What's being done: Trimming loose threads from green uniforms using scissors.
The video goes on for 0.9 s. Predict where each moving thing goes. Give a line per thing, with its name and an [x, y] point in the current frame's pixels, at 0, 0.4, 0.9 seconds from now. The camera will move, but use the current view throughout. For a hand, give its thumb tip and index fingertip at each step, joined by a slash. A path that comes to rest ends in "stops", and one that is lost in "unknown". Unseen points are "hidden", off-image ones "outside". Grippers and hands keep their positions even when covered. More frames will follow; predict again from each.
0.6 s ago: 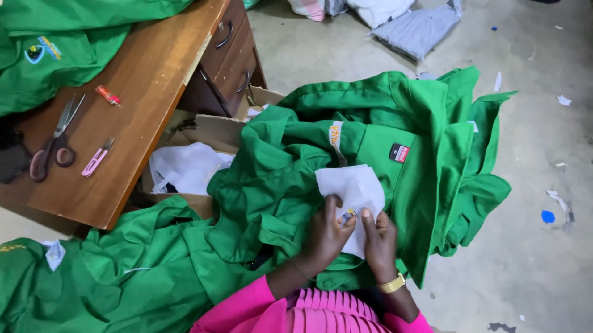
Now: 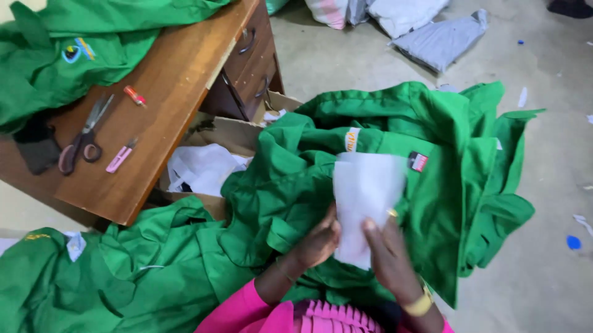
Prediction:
white embroidery backing sheet: [366, 202] [317, 181] [299, 124]
green uniform jacket: [389, 185] [376, 179] [395, 179]
left hand: [342, 225]/[351, 203] [325, 189]/[333, 190] [290, 114]/[287, 107]
right hand: [380, 227]/[375, 212] [341, 189]/[340, 171] [374, 223]/[376, 217]

